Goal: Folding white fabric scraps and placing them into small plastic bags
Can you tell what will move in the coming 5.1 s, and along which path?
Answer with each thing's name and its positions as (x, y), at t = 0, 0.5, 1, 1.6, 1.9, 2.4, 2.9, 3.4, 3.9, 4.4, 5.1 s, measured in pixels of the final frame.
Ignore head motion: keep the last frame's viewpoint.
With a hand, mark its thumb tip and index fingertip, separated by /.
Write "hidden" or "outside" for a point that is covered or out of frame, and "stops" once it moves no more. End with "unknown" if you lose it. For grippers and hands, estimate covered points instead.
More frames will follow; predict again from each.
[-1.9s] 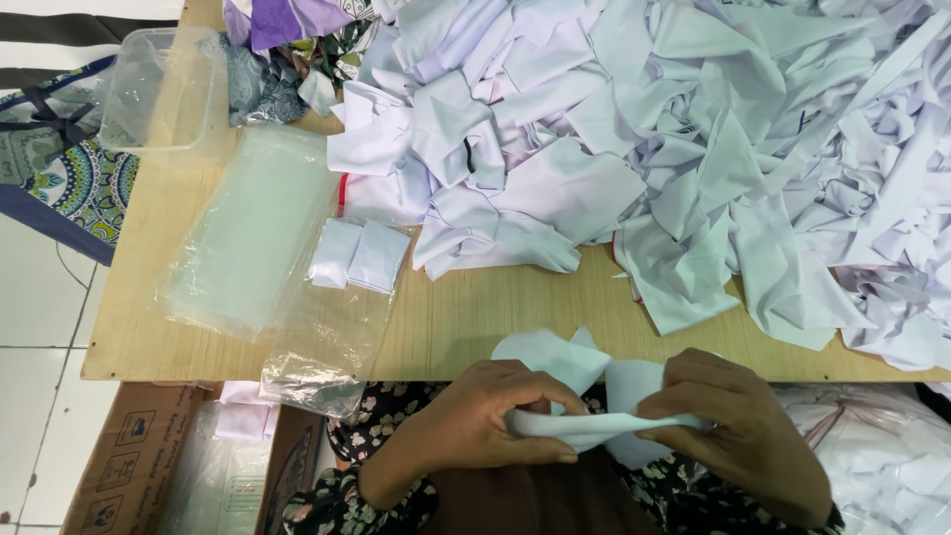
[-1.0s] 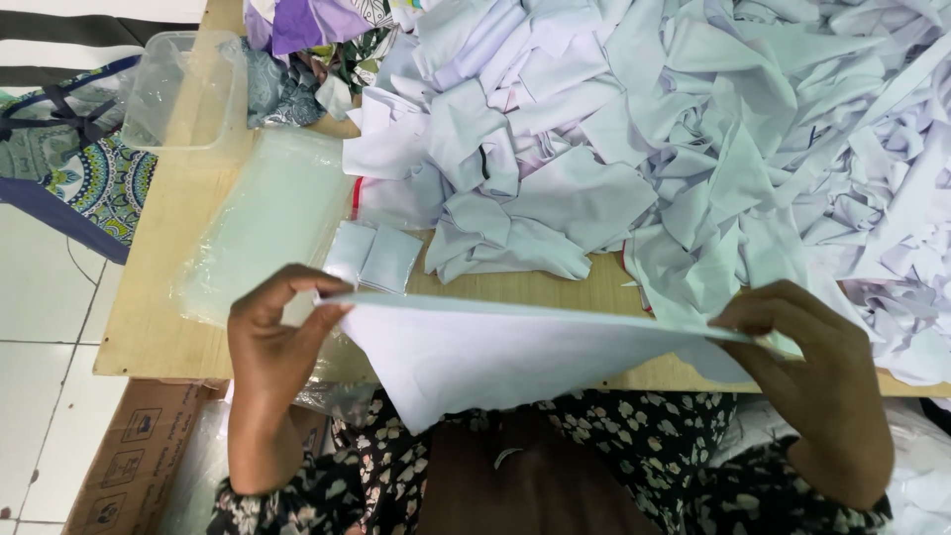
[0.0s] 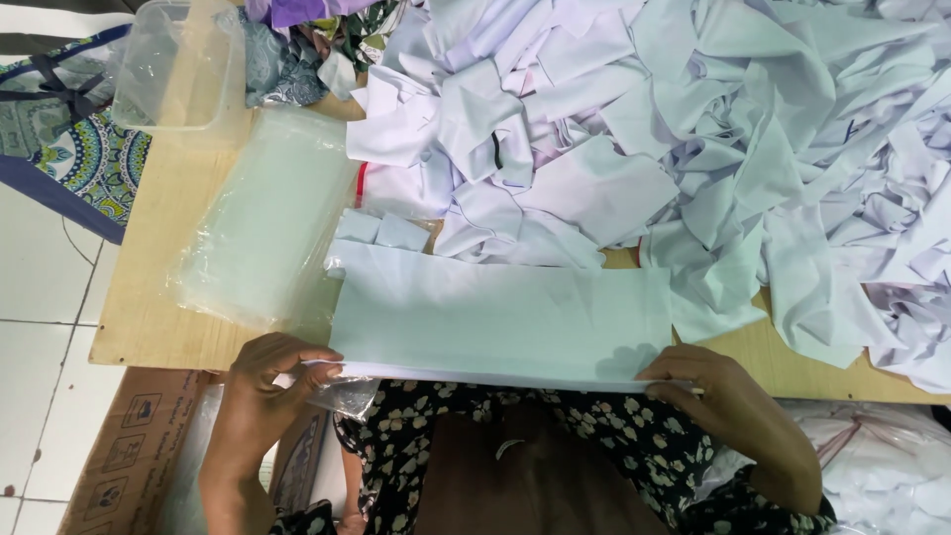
large white fabric piece: (502, 320) (506, 301) (498, 296) (513, 296) (516, 297) (525, 298) (555, 293) (562, 301) (582, 300) (590, 336) (580, 338)
left hand: (337, 368)/(339, 362) (356, 269)/(353, 265) (350, 281)/(326, 267) (366, 304)/(337, 297) (366, 302)/(348, 307) (381, 293)/(364, 304) (544, 322)/(547, 300) (495, 318)/(507, 315) (506, 330)/(513, 329) (545, 400)/(547, 402) (562, 409)/(567, 410)
right hand: (651, 392)/(638, 382) (650, 290)/(648, 283) (620, 290)/(635, 263) (451, 390)/(451, 300) (450, 392)/(450, 300) (447, 382)/(449, 294) (539, 313)/(556, 257) (597, 295)/(611, 239) (642, 293)/(655, 246) (633, 305)/(654, 282) (607, 282)/(614, 272)

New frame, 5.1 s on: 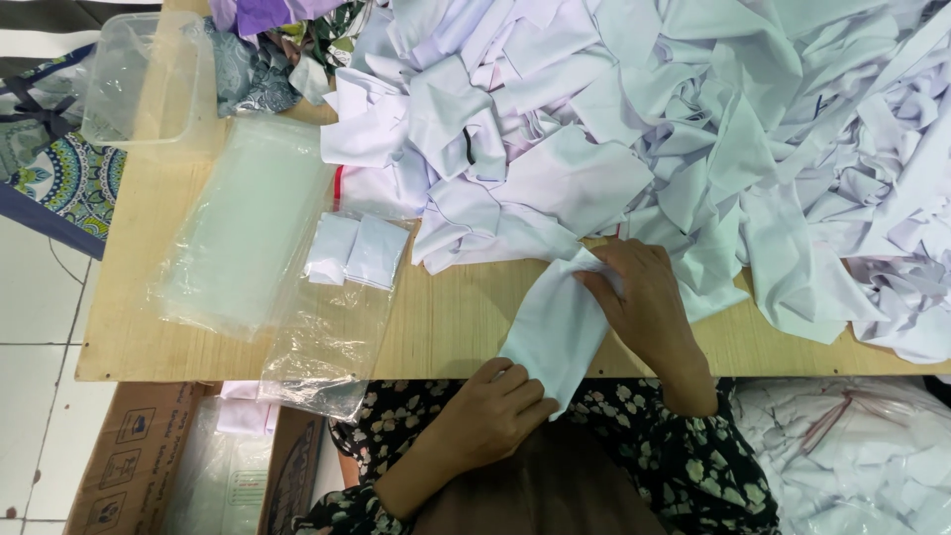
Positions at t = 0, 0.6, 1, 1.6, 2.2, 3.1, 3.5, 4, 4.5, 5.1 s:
large white fabric piece: (559, 330) (557, 291) (552, 302) (535, 328) (540, 336) (545, 324) (543, 323) (553, 312) stops
left hand: (544, 401)/(549, 402) (564, 357)/(581, 323) (562, 351)/(580, 314) (496, 333)/(513, 296) (508, 352)/(521, 342) (519, 328)/(510, 322) (515, 316)/(515, 277) (515, 306)/(528, 290) (528, 337)/(526, 328) (525, 321)/(527, 304)
right hand: (583, 273)/(590, 263) (557, 257)/(581, 232) (565, 277)/(572, 264) (534, 351)/(526, 345) (555, 390)/(558, 350) (580, 331)/(585, 321) (572, 319)/(578, 296) (580, 315)/(582, 315) (582, 339)/(578, 337) (575, 321)/(570, 301)

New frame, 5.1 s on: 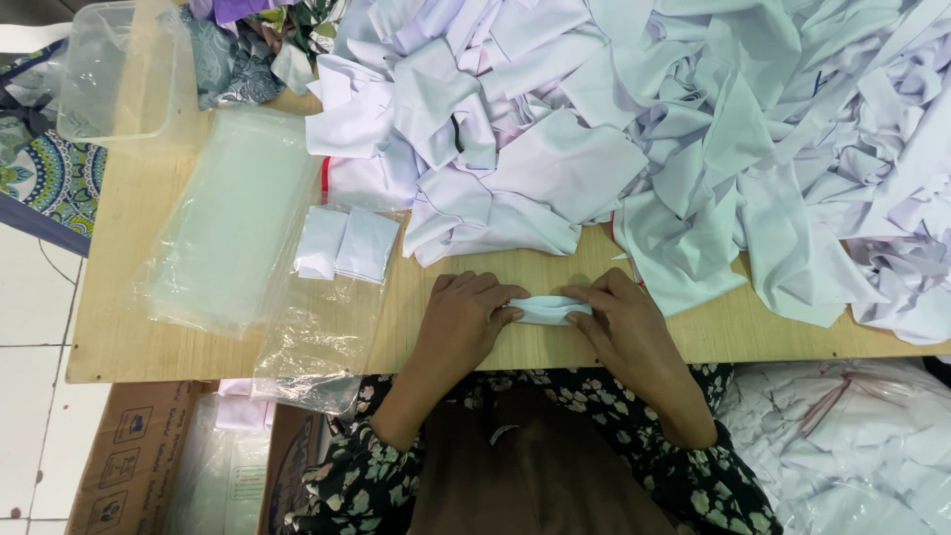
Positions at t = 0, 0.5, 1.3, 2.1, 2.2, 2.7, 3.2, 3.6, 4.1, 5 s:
large white fabric piece: (547, 309) (505, 323) (383, 289) (573, 287) (577, 296) (573, 340) (512, 307) (483, 293) (441, 282) (419, 279)
clear plastic bag with folded fabric: (325, 306) (325, 306) (342, 317) (426, 312) (426, 311) (430, 310) (439, 314) (433, 314) (431, 313) (409, 307)
left hand: (519, 312)/(521, 295) (480, 331)/(483, 317) (358, 384)/(358, 376) (533, 357)/(515, 301) (535, 357)/(516, 324) (513, 326)/(511, 320) (542, 335)/(540, 330) (527, 332)/(530, 327) (530, 332)/(532, 330) (496, 335)/(502, 313)
right hand: (570, 311)/(564, 290) (527, 318)/(516, 305) (414, 298)/(408, 276) (606, 306)/(602, 283) (610, 315)/(605, 293) (603, 358)/(594, 328) (546, 327)/(550, 313) (532, 354)/(535, 335) (505, 347)/(499, 334) (571, 319)/(558, 306)

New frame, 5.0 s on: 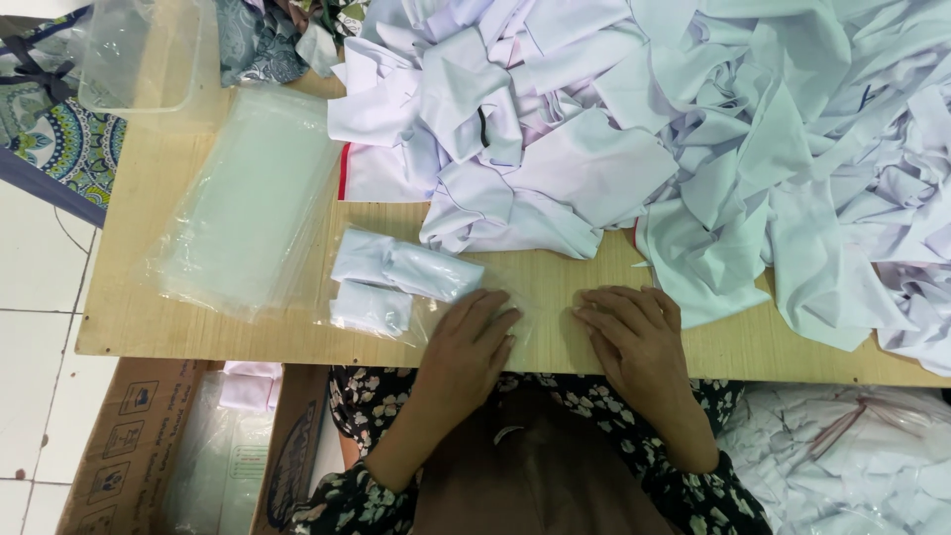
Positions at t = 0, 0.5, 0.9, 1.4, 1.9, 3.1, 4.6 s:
large white fabric piece: (435, 272) (356, 255) (353, 251) (348, 243) stops
clear plastic bag with folded fabric: (423, 300) (357, 282) (354, 279) (347, 271) stops
stack of empty clear plastic bags: (250, 199) (225, 200) stops
white fabric scrap with jagged edge: (550, 226) (550, 226) (545, 223) (537, 231) (565, 282) (583, 308) (515, 300)
left hand: (509, 334)/(518, 312) (470, 316)/(480, 295) (466, 310)/(444, 267) (453, 297)/(447, 268) (496, 311)/(497, 288) (559, 312)/(560, 298) (464, 303)/(462, 290)
right hand: (587, 322)/(575, 309) (590, 285)/(582, 267) (572, 257)/(569, 225) (574, 264)/(577, 259) (615, 313)/(615, 306) (633, 313)/(628, 301) (605, 281)/(614, 267)

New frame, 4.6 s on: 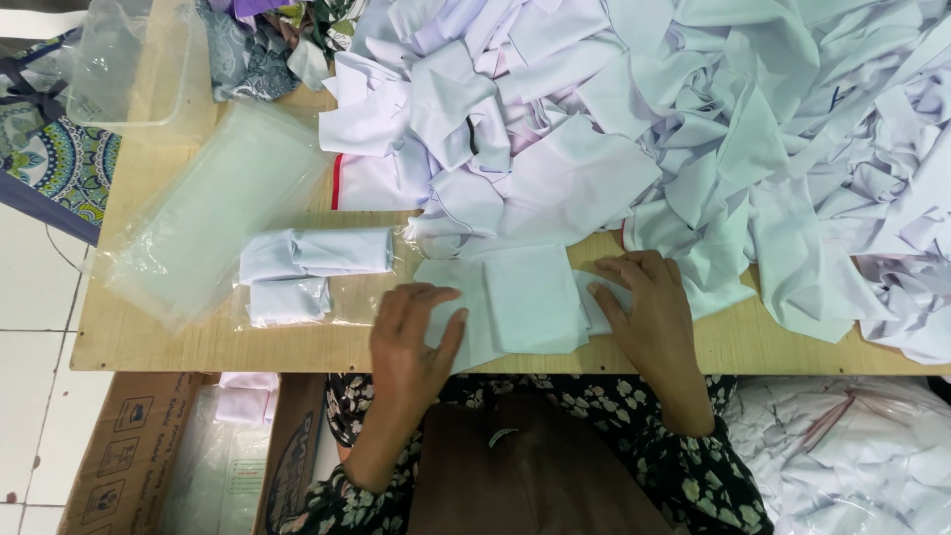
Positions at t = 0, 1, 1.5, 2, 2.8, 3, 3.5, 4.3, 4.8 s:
white fabric scrap with jagged edge: (508, 302) (489, 305) (509, 303) (514, 307) (531, 310) (529, 300) (529, 300) (536, 317) (539, 316)
small white fabric scrap: (597, 302) (678, 284) (678, 336) (678, 336) (675, 336) (607, 399) (577, 334) (548, 300) (552, 300)
left hand: (459, 304)/(456, 292) (516, 316)/(514, 310) (469, 326)/(453, 309) (437, 341)/(431, 324) (501, 362)/(498, 339) (585, 431)/(583, 324) (517, 350)/(522, 346) (486, 310)/(488, 273) (492, 313)/(497, 276)
right hand: (596, 280)/(604, 267) (727, 290)/(753, 282) (574, 291)/(590, 276) (596, 294)/(603, 293) (665, 346)/(662, 325) (607, 403)/(597, 385) (620, 337)/(623, 303) (595, 306)/(592, 292) (605, 318)/(601, 304)

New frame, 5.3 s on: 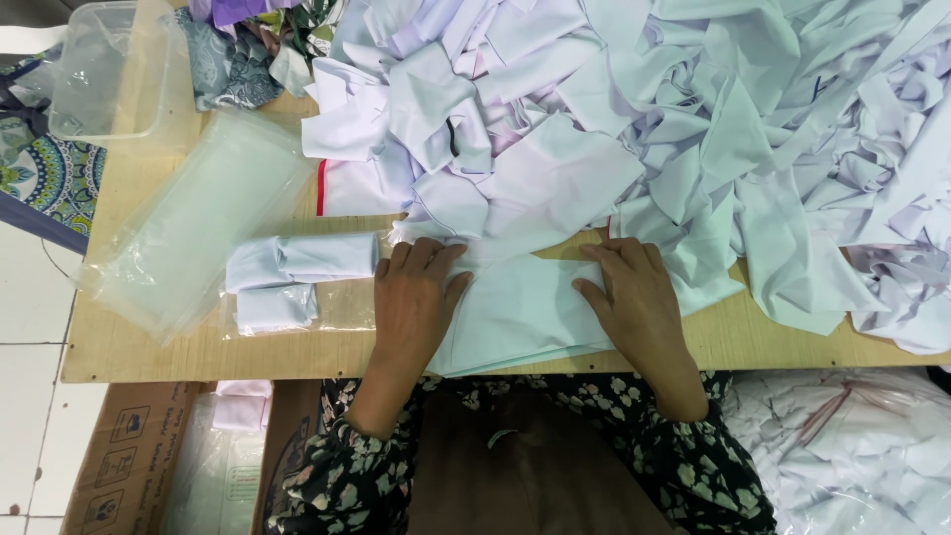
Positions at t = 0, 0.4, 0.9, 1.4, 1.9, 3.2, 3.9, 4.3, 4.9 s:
white fabric scrap with jagged edge: (520, 317) (519, 316) (523, 324) (522, 327) (520, 328) (511, 330) (512, 328) (509, 330) (475, 331)
left hand: (463, 272)/(459, 250) (465, 271)/(463, 268) (475, 301)/(478, 299) (463, 324)/(476, 322) (457, 328)/(472, 324) (529, 349)/(531, 312) (530, 350)/(538, 311) (532, 351)/(539, 310) (533, 364)/(518, 330)
right hand: (581, 280)/(586, 253) (577, 280)/(577, 271) (573, 278)/(564, 268) (580, 278)/(571, 277) (592, 288)/(576, 294) (566, 321)/(549, 323) (568, 285)/(584, 275) (567, 294)/(573, 292) (499, 305)/(499, 294)

